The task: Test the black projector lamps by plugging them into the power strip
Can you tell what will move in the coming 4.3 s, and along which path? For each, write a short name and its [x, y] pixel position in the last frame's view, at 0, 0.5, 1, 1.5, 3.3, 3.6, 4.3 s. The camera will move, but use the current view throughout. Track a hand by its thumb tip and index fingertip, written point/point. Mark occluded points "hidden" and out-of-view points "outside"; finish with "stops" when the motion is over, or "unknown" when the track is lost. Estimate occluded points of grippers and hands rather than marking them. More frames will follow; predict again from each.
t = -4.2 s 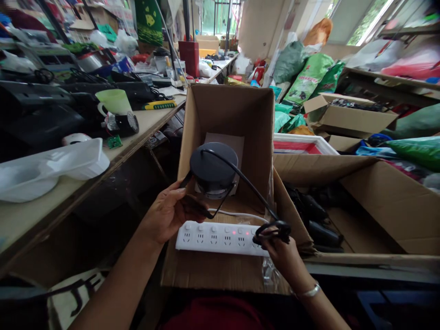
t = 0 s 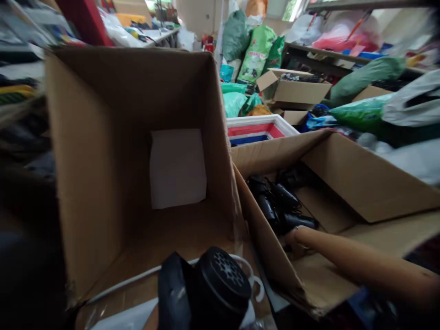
small mallet with yellow tip: hidden outside outside [405, 285] outside outside outside
right hand: [271, 204]/[271, 203] [437, 304]/[417, 290] outside [389, 290]/[384, 285] outside outside outside

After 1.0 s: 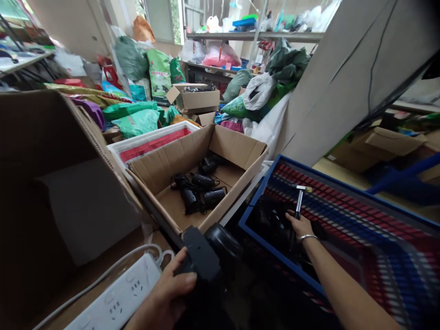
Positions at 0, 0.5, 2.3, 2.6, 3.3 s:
black projector lamp: [214, 261] [231, 252] hidden [241, 235] [243, 239]
small mallet with yellow tip: [298, 206] [261, 200] [278, 228] [288, 236] [287, 230]
left hand: [196, 275]/[197, 241] [223, 256]/[218, 240] unknown
right hand: [286, 211]/[286, 212] [256, 207]/[256, 206] [296, 247]/[293, 227] [294, 249]/[290, 240] [292, 246]/[283, 240]

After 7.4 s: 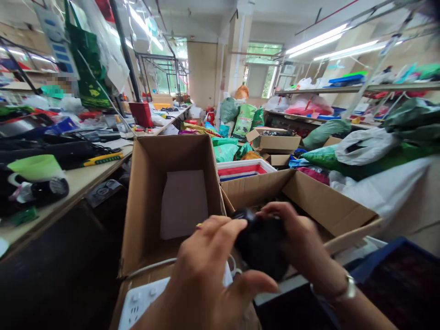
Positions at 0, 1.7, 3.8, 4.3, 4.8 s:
black projector lamp: [261, 246] [138, 271] [172, 276] [190, 285] [199, 312]
left hand: [263, 282]/[244, 228] [88, 285]/[79, 283] [138, 279]/[140, 251] [179, 317]/[193, 289] outside/[172, 298]
right hand: [275, 229]/[267, 216] [212, 269]/[214, 275] [218, 270]/[217, 269] unknown

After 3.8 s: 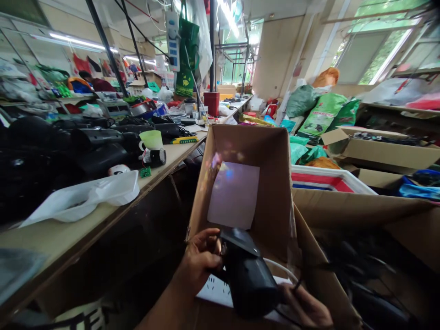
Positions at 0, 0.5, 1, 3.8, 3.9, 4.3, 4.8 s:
black projector lamp: [249, 275] [274, 300] outside outside hidden hidden hidden
black projector lamp: hidden hidden hidden [310, 258] [307, 272] [293, 290] [251, 236]
left hand: [219, 260]/[221, 234] [263, 329]/[289, 314] outside/[284, 321] [276, 231]/[293, 243] [271, 242]/[289, 251] [267, 272]/[260, 266] [238, 252]/[229, 243]

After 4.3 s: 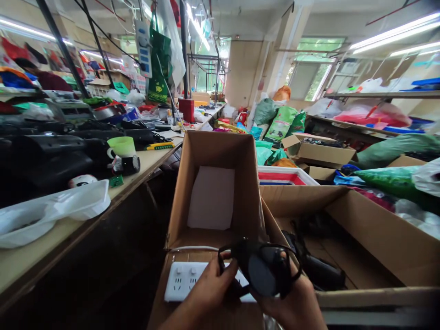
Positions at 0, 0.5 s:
black projector lamp: [260, 268] [226, 230]
left hand: [240, 257]/[235, 256] [214, 244]/[207, 239]
right hand: [254, 284]/[263, 248] [287, 282]/[290, 294]

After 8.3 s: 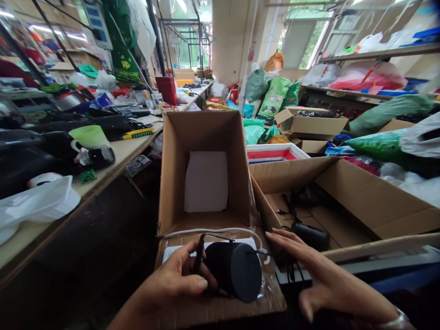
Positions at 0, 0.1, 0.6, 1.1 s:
black projector lamp: [232, 270] [232, 267] [225, 240] [211, 241]
left hand: [206, 287]/[209, 255] [207, 284]/[209, 253] [189, 262]/[190, 234] [181, 258]/[175, 238]
right hand: [306, 317]/[274, 236] [322, 280]/[292, 213] [291, 232]/[287, 232] [248, 251]/[241, 251]

